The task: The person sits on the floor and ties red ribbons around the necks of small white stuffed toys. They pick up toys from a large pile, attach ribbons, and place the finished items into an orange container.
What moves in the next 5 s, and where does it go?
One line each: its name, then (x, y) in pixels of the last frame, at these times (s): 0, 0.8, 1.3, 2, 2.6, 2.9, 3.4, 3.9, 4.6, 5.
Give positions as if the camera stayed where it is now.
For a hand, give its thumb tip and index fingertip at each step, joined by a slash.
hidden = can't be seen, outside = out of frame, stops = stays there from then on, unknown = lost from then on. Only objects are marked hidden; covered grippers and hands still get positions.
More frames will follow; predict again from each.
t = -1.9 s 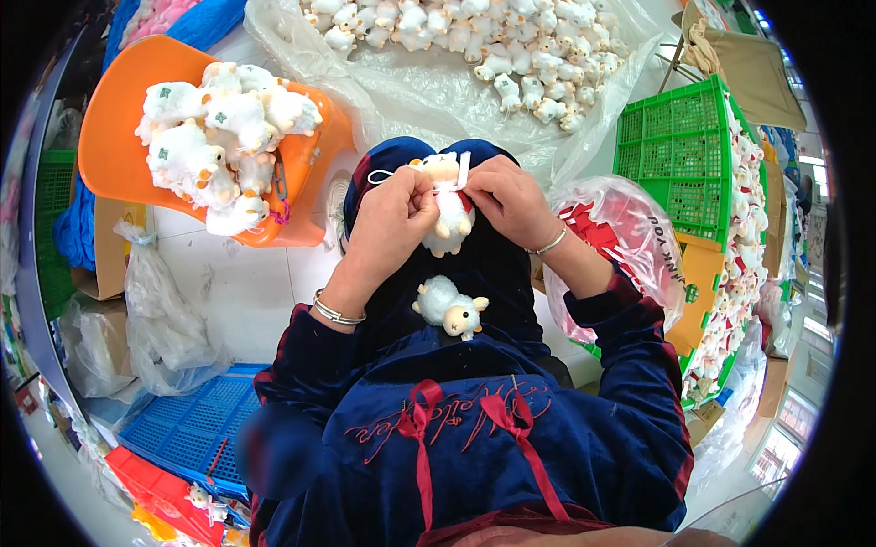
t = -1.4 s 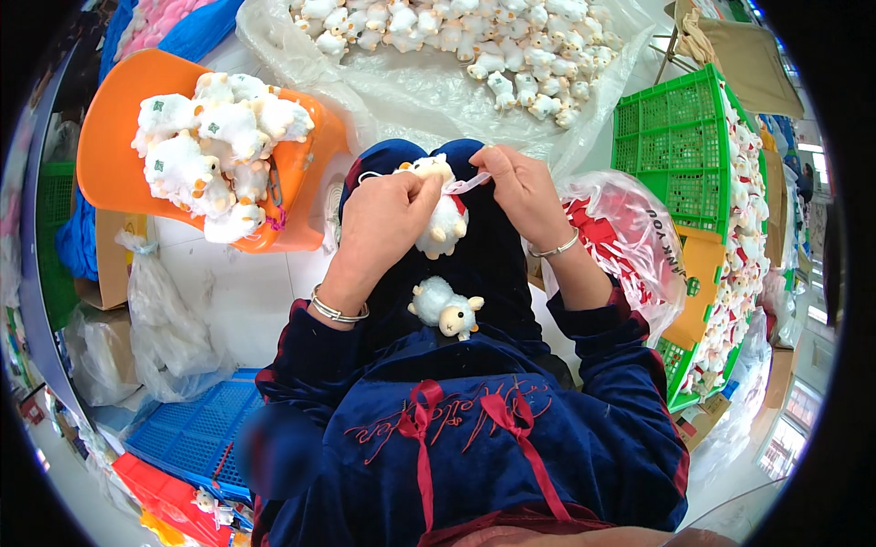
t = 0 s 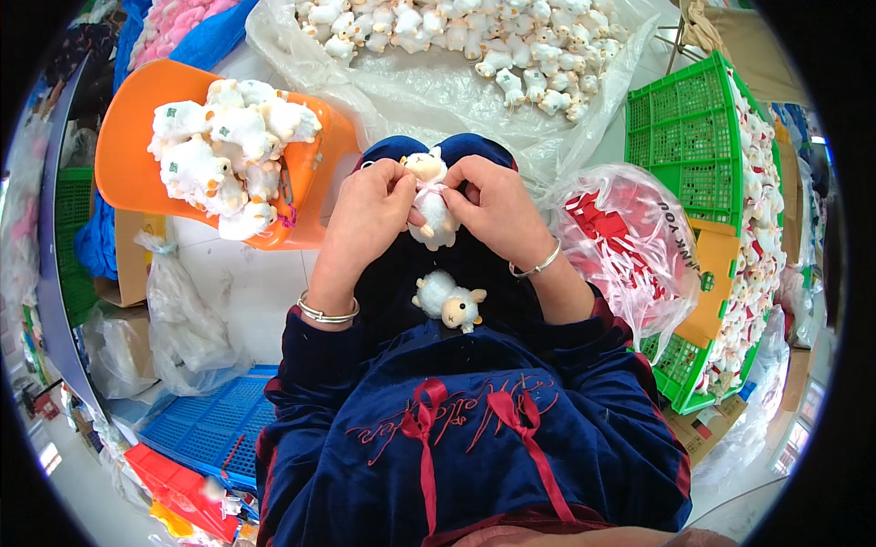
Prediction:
small white plush sheep: (430, 202) (438, 206) (431, 207) (429, 208) (464, 193) (802, 221) hidden hidden hidden hidden
red band with white ribbon ties: (433, 190) (440, 200) (434, 204) (429, 206) (457, 181) hidden hidden hidden hidden hidden
red band with white ribbon ties: hidden hidden hidden hidden hidden hidden hidden (664, 239) (522, 228) (416, 182)
red band with white ribbon ties: hidden hidden hidden hidden hidden hidden hidden hidden (507, 245) (455, 228)
left hand: (414, 175)/(414, 188) (428, 187)/(424, 198) (415, 192)/(420, 205) (395, 188)/(410, 206) (403, 191)/(419, 199) (400, 186)/(419, 198) (411, 191)/(422, 202) (420, 196)/(427, 203) (493, 236)/(501, 234) (405, 183)/(416, 192)
right hand: (448, 191)/(456, 190) (454, 190)/(460, 196) (443, 190)/(448, 200) (458, 176)/(452, 201) (468, 210)/(488, 173) (765, 264)/(752, 227) (610, 245)/(615, 252) (680, 238)/(669, 232) (555, 197)/(523, 205) (500, 250)/(513, 209)

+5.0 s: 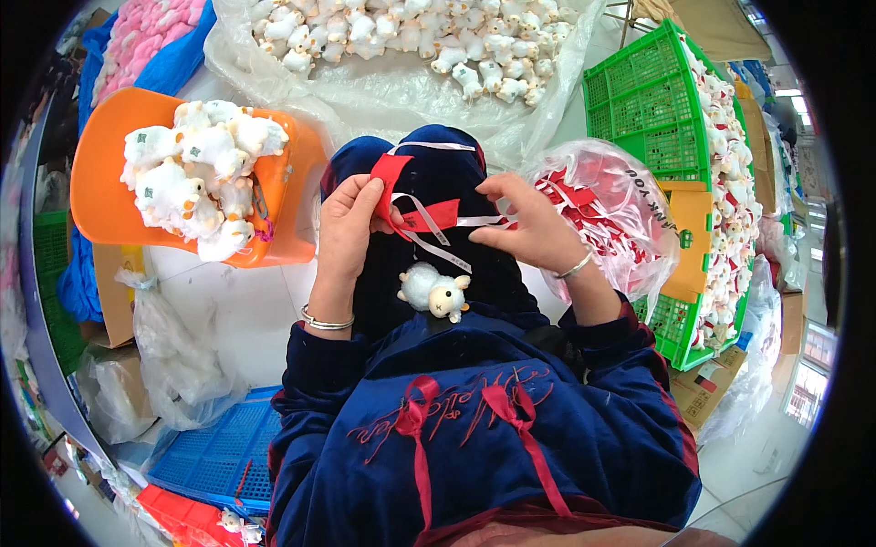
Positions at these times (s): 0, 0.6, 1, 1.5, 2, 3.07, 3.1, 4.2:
red band with white ribbon ties: (387, 178) (300, 179) (431, 250) (439, 186) (437, 195) (433, 181) (431, 176) (435, 211)
red band with white ribbon ties: (431, 217) (343, 238) (407, 279) (411, 273) stops
left hand: (376, 180)/(388, 188) (282, 185)/(294, 187) (416, 257)/(414, 254) (456, 216)/(457, 198) (421, 213)/(427, 223) (392, 195)/(401, 180) (389, 192)/(398, 174) (429, 216)/(414, 209)
right hand: (478, 233)/(484, 192) (497, 204)/(502, 216) (632, 98)/(618, 132) outside/(635, 33) (442, 317)/(443, 278) (460, 293)/(416, 274) (459, 293)/(415, 272) (451, 332)/(417, 291)

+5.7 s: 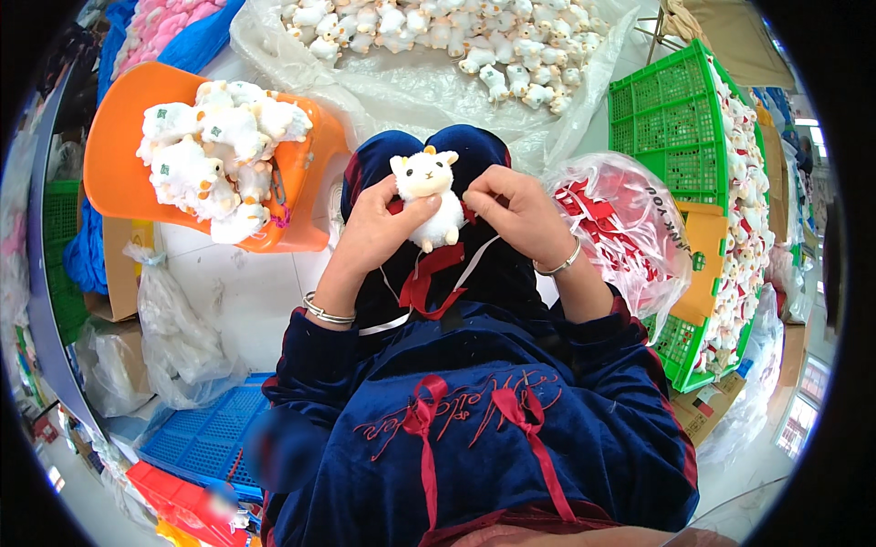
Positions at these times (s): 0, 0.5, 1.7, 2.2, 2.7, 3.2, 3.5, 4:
small white plush sheep: (430, 200) (433, 202) (433, 215) (433, 208) (431, 206) (431, 205) (434, 212) (448, 278)
red band with white ribbon ties: (431, 208) (451, 200) (442, 208) (436, 214) (436, 207) (433, 207) (438, 212) (447, 270)
left hand: (433, 199)/(430, 181) (437, 211)/(420, 201) (420, 236)/(406, 217) (420, 226)/(404, 208) (421, 224)/(408, 211) (423, 219)/(415, 201) (422, 233)/(413, 202) (426, 291)/(431, 276)
right hand: (469, 197)/(471, 195) (471, 188)/(470, 189) (470, 196)/(471, 195) (474, 207)/(470, 204) (473, 198)/(470, 200) (469, 203)/(468, 202) (471, 203)/(471, 200) (472, 280)/(467, 268)

